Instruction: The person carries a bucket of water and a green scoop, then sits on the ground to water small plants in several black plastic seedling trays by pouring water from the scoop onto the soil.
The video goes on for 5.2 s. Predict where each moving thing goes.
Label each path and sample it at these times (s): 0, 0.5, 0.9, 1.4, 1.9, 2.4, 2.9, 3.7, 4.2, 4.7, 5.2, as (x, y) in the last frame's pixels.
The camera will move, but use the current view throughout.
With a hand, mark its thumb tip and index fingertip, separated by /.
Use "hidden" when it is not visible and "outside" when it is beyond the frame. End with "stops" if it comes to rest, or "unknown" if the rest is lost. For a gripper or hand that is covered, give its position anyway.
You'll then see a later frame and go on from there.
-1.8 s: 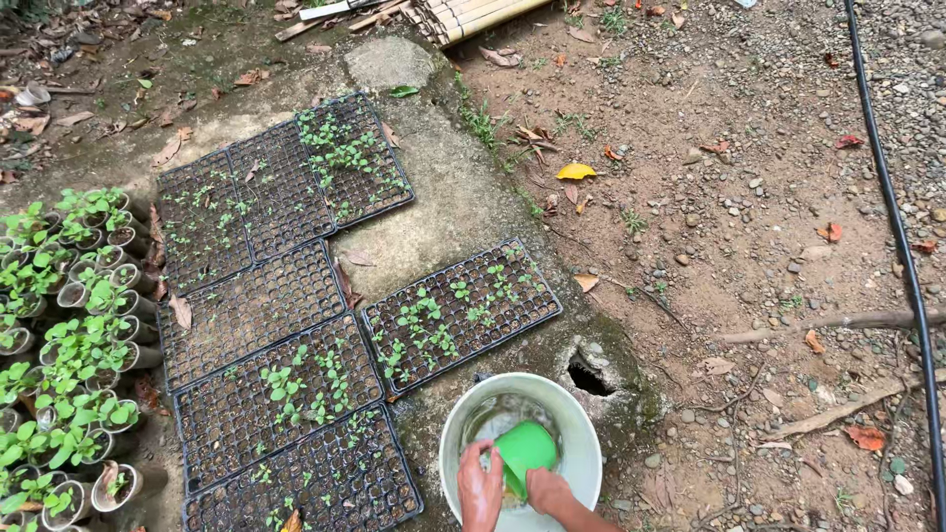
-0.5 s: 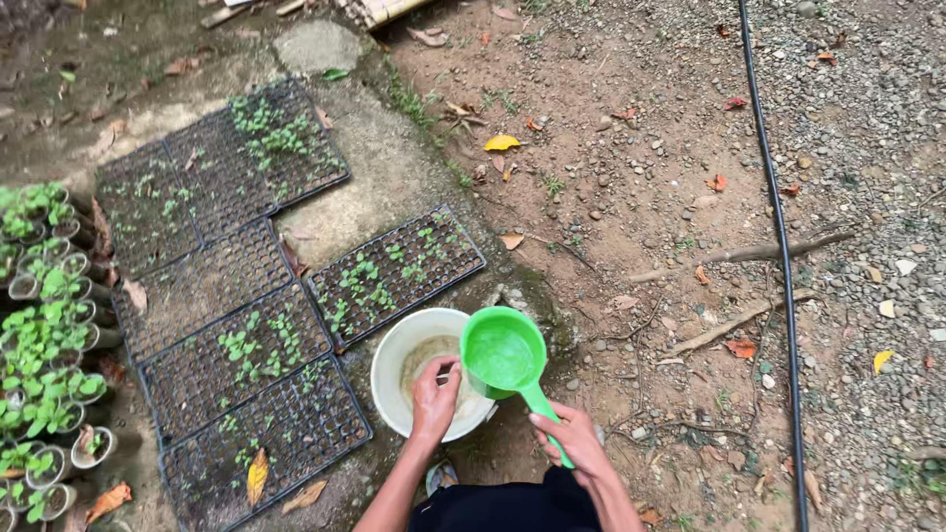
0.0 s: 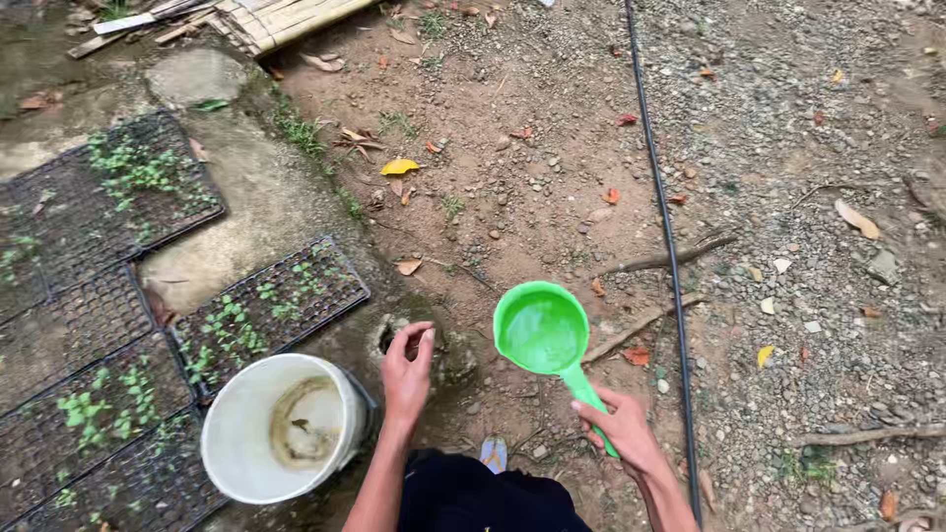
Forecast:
green plastic scoop: (545, 334) (642, 271) (614, 161) (559, 63) (472, 9) (339, 51) (214, 93) (126, 116) (125, 146) (128, 156) (140, 152)
left hand: (431, 334)/(429, 328) (521, 249)/(519, 244) (525, 169)/(522, 167) (484, 110)/(479, 111) (436, 80)/(431, 85) (347, 136)/(340, 145) (273, 170)/(270, 181) (213, 191)/(199, 205) (224, 223)/(209, 232) (215, 228)/(201, 239) (206, 227)/(202, 246)
right hand: (577, 410)/(574, 400) (658, 335)/(652, 332) (642, 218)/(634, 216) (596, 105)/(589, 107) (532, 26)/(516, 27) (408, 30)/(387, 43) (275, 44)/(263, 64) (169, 50)/(151, 75) (165, 79)/(148, 102) (170, 90)/(152, 109) (177, 87)/(158, 108)

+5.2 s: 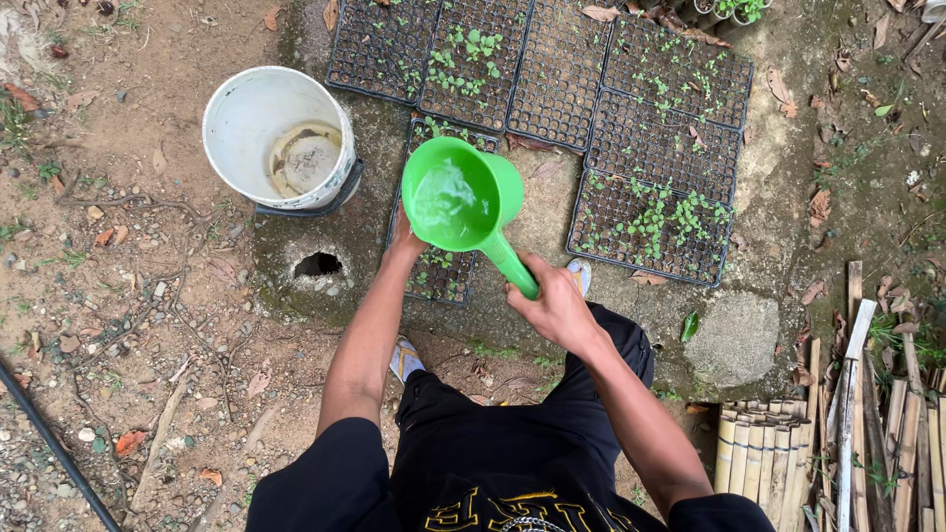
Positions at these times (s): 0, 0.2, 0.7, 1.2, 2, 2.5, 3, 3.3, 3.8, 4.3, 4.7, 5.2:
green plastic scoop: (463, 199) (459, 203) (453, 207) (451, 209) (449, 242) (447, 252) (446, 205) (467, 142) (478, 43) (473, 4) (489, 1) (494, 21)
left hand: (446, 206)/(439, 190) (448, 211)/(442, 195) (450, 211)/(448, 195) (442, 213)/(441, 197) (446, 232)/(448, 215) (448, 232)/(452, 215) (448, 200)/(451, 184) (458, 163)/(459, 148) (456, 109)/(456, 95) (459, 68)/(459, 54) (471, 94)/(473, 81) (465, 118)/(459, 104)
right hand: (510, 290)/(514, 255) (509, 293)/(510, 260) (504, 296)/(508, 261) (503, 301)/(506, 265) (503, 330)/(504, 292) (499, 339)/(502, 302) (502, 294)/(506, 257) (531, 231)/(531, 199) (547, 134)/(542, 101) (540, 93)/(534, 62) (549, 82)/(545, 48) (556, 105)/(552, 78)

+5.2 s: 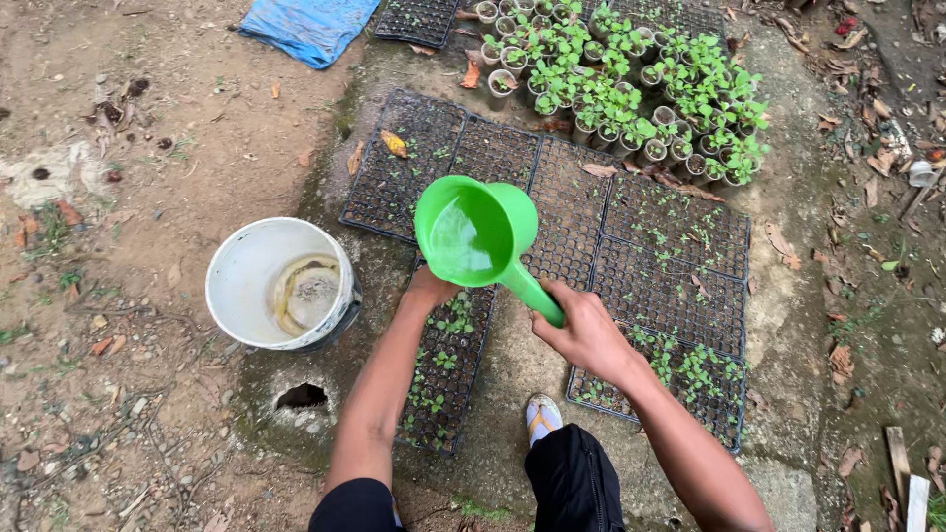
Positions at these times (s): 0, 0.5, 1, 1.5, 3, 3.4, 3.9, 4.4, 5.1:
green plastic scoop: (477, 235) (452, 315) (454, 354) (536, 460) outside outside outside outside outside
left hand: (461, 279)/(457, 264) (443, 336)/(446, 313) (434, 357)/(433, 351) (390, 418)/(395, 400) (827, 478)/(835, 456) (843, 383)/(849, 392) (892, 369)/(890, 367) (883, 381)/(883, 371) (859, 389)/(868, 382)
right hand: (537, 319)/(535, 287) (509, 397)/(511, 366) (497, 452)/(494, 429) outside outside outside outside outside outside

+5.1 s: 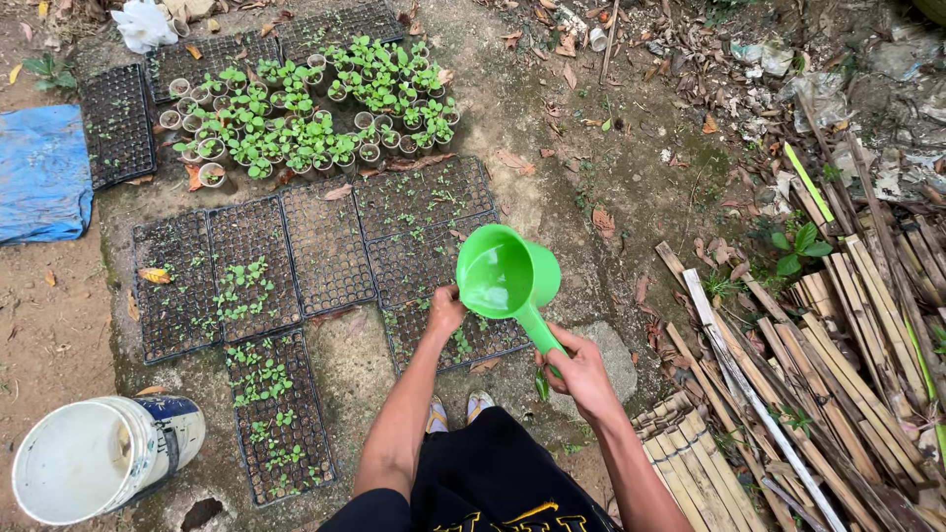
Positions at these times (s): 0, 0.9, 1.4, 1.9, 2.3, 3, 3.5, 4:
green plastic scoop: (508, 276) (519, 274) (505, 279) (461, 287) (436, 295) (434, 310) (472, 301) (527, 275)
left hand: (465, 299)/(471, 290) (459, 290)/(470, 282) (478, 299)/(478, 278) (435, 302)/(440, 291) (412, 306)/(416, 300) (423, 320)/(427, 305) (446, 315)/(444, 303) (490, 291)/(486, 279)
right hand: (548, 354)/(535, 320) (552, 355)/(543, 315) (537, 361)/(529, 322) (499, 370)/(489, 333) (475, 377)/(464, 345) (464, 392)/(455, 358) (509, 381)/(500, 347) (569, 353)/(556, 323)

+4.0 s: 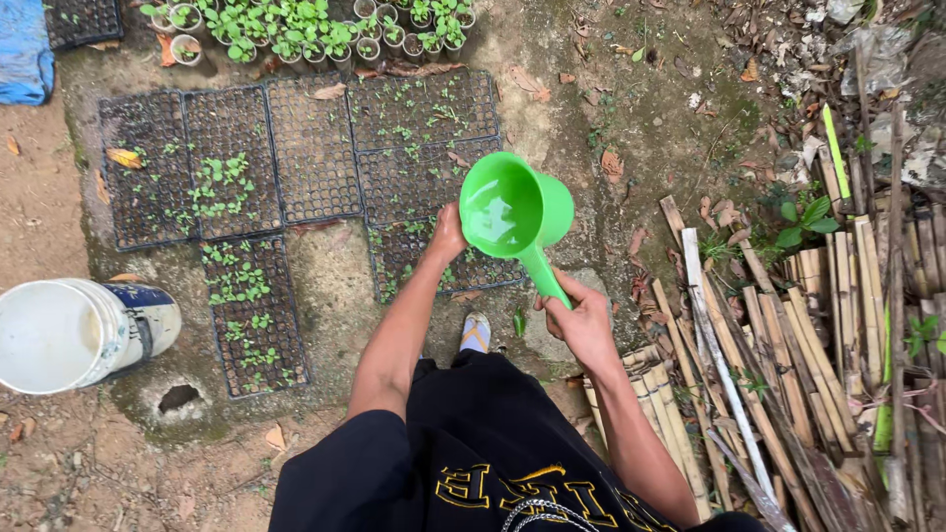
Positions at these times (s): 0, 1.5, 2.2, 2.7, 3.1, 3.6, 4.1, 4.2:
green plastic scoop: (516, 210) (577, 205) (454, 200) (391, 198) (366, 201) (344, 224) (361, 239) (367, 241)
left hand: (478, 221)/(476, 207) (511, 207)/(506, 191) (434, 214)/(429, 194) (390, 214)/(384, 194) (363, 225)/(364, 213) (362, 252)/(361, 228) (375, 266)/(370, 244) (377, 266)/(373, 244)
right hand: (546, 299)/(538, 265) (605, 297)/(596, 259) (492, 295)/(487, 259) (439, 294)/(432, 253) (417, 297)/(413, 253) (398, 315)/(388, 275) (420, 327)/(405, 289) (428, 327)/(412, 289)

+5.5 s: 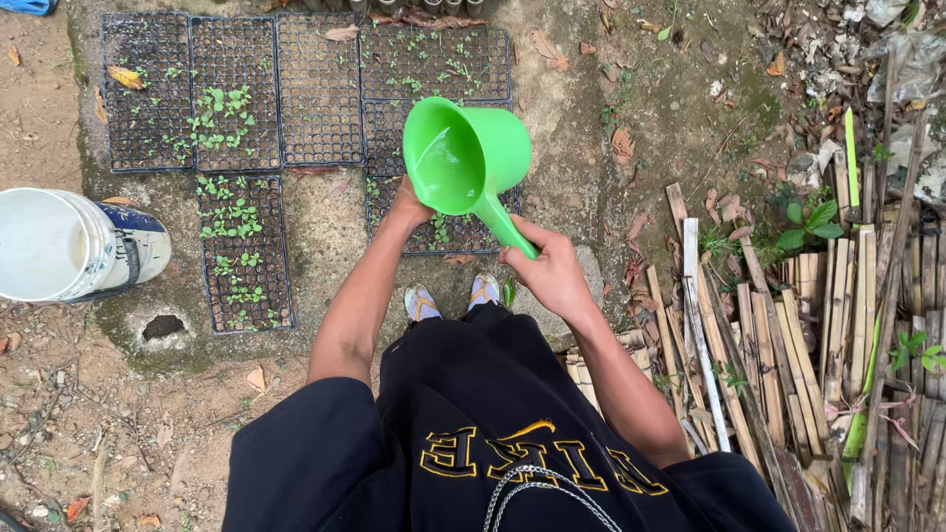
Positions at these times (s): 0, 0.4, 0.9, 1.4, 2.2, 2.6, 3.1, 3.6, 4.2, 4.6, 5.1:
green plastic scoop: (464, 158) (414, 173) (362, 188) (389, 196) (586, 166) (623, 132) (581, 63) outside outside outside outside
left hand: (454, 194)/(448, 176) (413, 203)/(407, 182) (369, 212)/(366, 188) (390, 240)/(384, 219) (521, 205)/(517, 189) (529, 178)/(530, 169) (507, 134)/(499, 114) (478, 83)/(476, 72) (520, 13)/(512, 10) outside outside
right hand: (511, 253)/(503, 217) (466, 263)/(453, 226) (423, 273)/(417, 234) (449, 280)/(436, 245) (629, 249)/(618, 213) (650, 223)/(647, 186) (622, 160)/(607, 123) (633, 36)/(603, 16) outside outside outside

